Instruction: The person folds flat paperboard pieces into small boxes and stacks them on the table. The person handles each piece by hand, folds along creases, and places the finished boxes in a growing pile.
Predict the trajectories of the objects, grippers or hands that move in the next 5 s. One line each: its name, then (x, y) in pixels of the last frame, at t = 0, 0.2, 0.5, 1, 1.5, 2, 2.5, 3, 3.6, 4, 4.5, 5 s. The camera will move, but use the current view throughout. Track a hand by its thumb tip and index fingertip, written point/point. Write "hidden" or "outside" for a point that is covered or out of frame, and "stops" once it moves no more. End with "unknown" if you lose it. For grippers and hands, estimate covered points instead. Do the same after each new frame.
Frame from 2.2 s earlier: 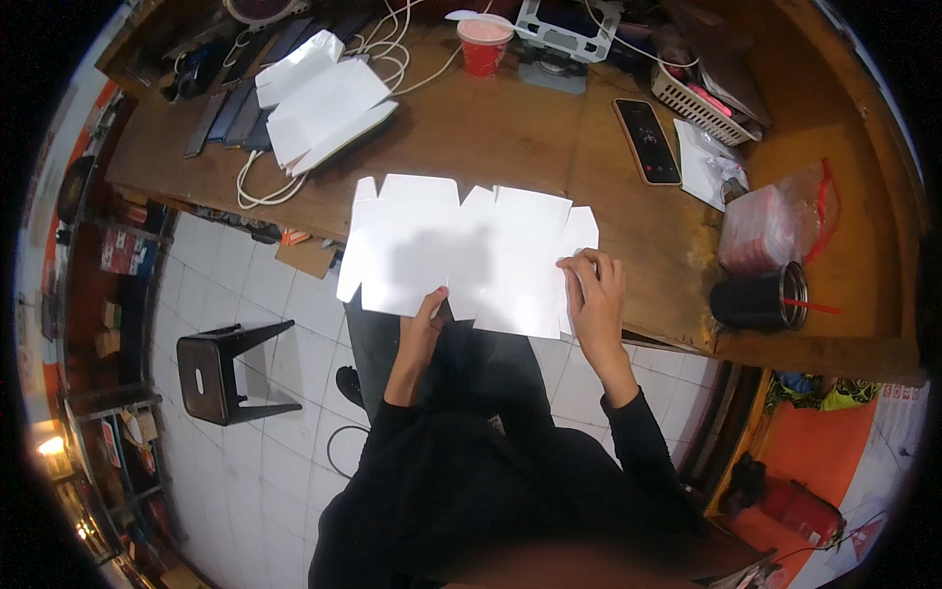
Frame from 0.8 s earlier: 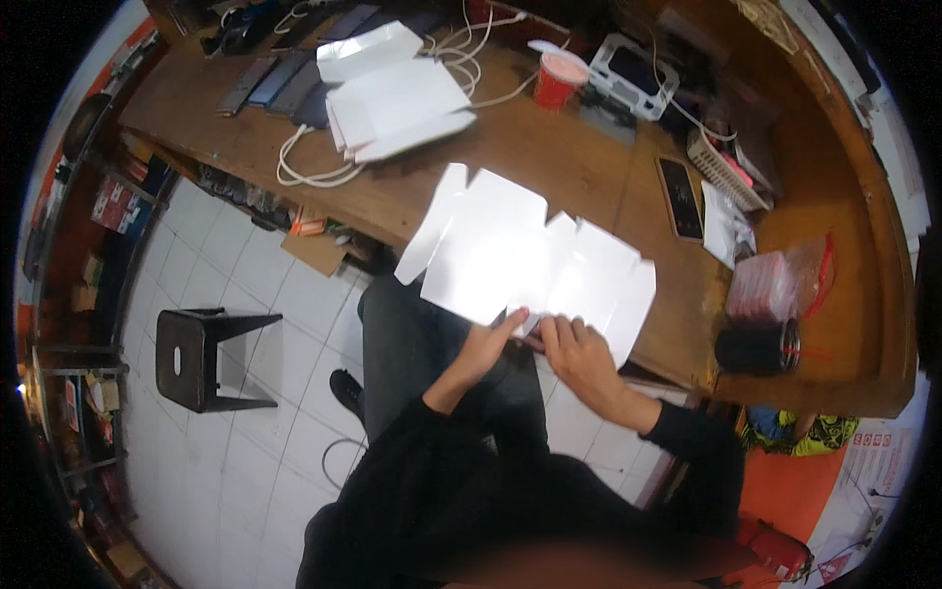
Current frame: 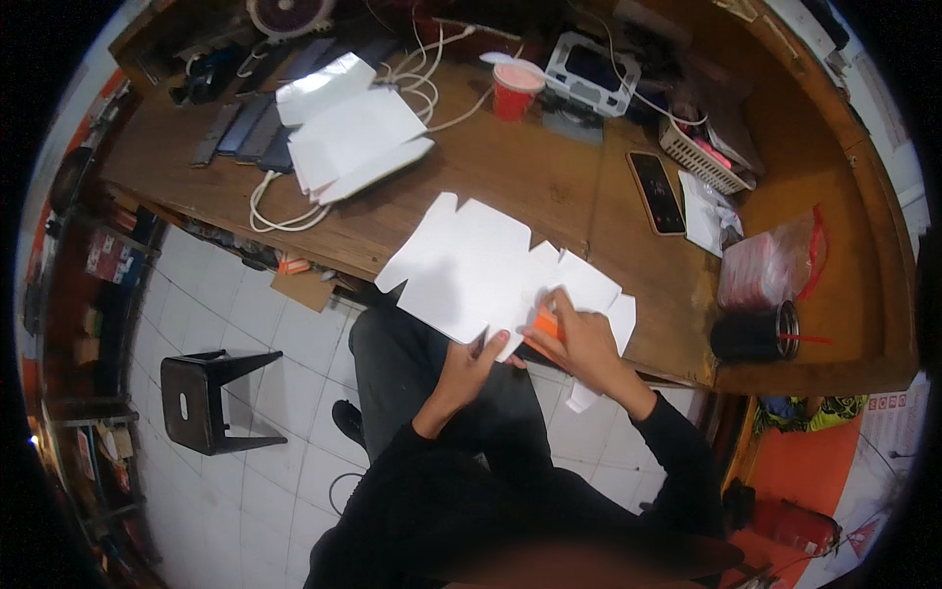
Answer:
white paperboard box blank with orange, yellow and green print: (515, 289) (538, 285) (608, 325) (574, 321) (573, 306) (570, 303) (570, 284) (572, 285) (560, 275) (545, 291) (621, 233) (520, 284)
left hand: (504, 338)/(506, 327) (514, 340)/(516, 320) (570, 409)/(583, 343) (485, 303)/(469, 294) (486, 320)/(482, 300) (488, 326)/(491, 312) (497, 323)/(499, 308) (497, 328)/(493, 308) (485, 324)/(484, 307) (442, 328)/(451, 311) (458, 293)/(447, 257) (450, 338)/(484, 322)
right hand: (527, 332)/(544, 315) (549, 338)/(550, 350) (662, 292)/(629, 282) (534, 315)/(539, 294) (505, 368)/(513, 331) (516, 363)/(512, 335) (521, 295)/(528, 283) (505, 287)/(507, 271) (596, 252)/(611, 240) (608, 351)/(580, 346) (655, 315)/(660, 293) (571, 340)/(555, 320)

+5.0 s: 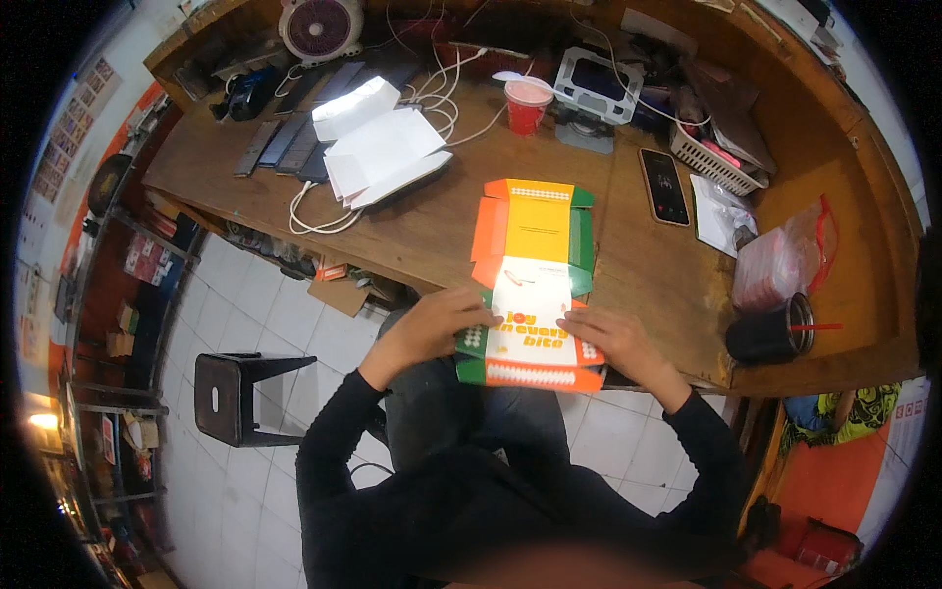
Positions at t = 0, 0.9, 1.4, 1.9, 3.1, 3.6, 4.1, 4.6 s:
white paperboard box blank with orange, yellow and green print: (533, 283) (554, 187) (534, 223) (467, 326) (512, 364) (522, 367) (507, 372) (508, 367)
left hand: (467, 333)/(498, 317) (467, 135)/(480, 143) (479, 242)/(495, 238) (404, 275)/(440, 233) (510, 343)/(505, 321) (541, 341)/(520, 317) (512, 358)/(514, 342) (545, 357)/(519, 325)
right hand: (583, 338)/(566, 317) (631, 142)/(614, 118) (603, 199)/(620, 155) (452, 385)/(478, 339) (534, 352)/(532, 332) (541, 350)/(546, 323) (527, 379)/(525, 354) (534, 368)/(534, 343)

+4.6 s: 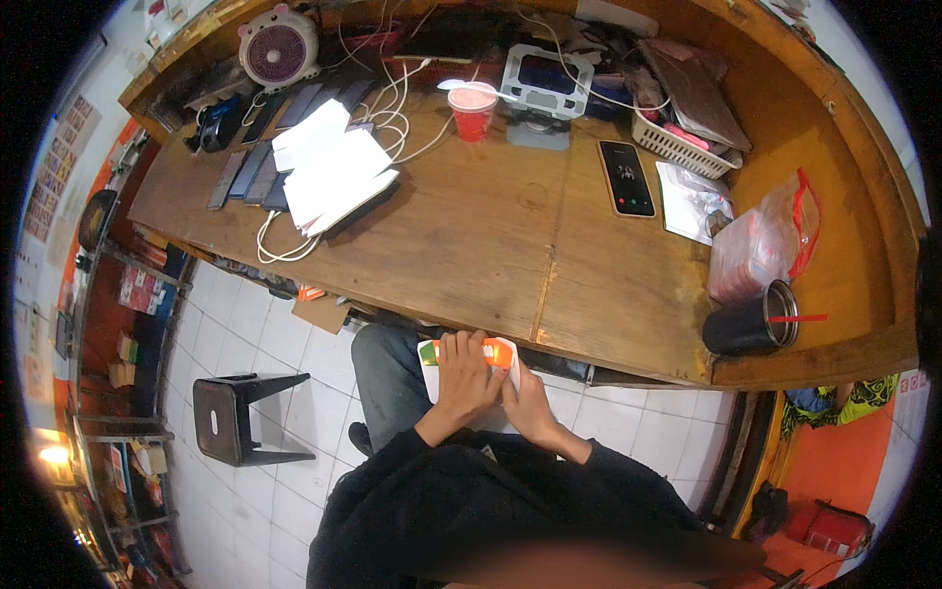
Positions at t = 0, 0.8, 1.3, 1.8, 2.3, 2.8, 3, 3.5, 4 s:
white paperboard box blank with orange, yellow and green print: (474, 377) (385, 334) (337, 166) (346, 155) (290, 179) (436, 389) (430, 388) (431, 390) (362, 381)
stack of creased white paperboard box blanks: (333, 166) (333, 166) (333, 166) (339, 170) (276, 203) (426, 393) (424, 393) (426, 393) (395, 405)
left hand: (509, 366)/(481, 335) (305, 306)/(286, 296) (251, 377)/(258, 358) (270, 370)/(283, 356) (254, 416)/(261, 383) (452, 442)/(444, 430) (440, 417)/(442, 419) (461, 412)/(460, 420) (379, 435)/(394, 404)
right hand: (501, 377)/(500, 351) (470, 354)/(474, 329) (368, 146)/(380, 127) (372, 153)/(386, 135) (343, 177)/(346, 148) (468, 383)/(470, 350) (489, 379)/(493, 345) (479, 382)/(482, 371) (419, 416)/(403, 409)

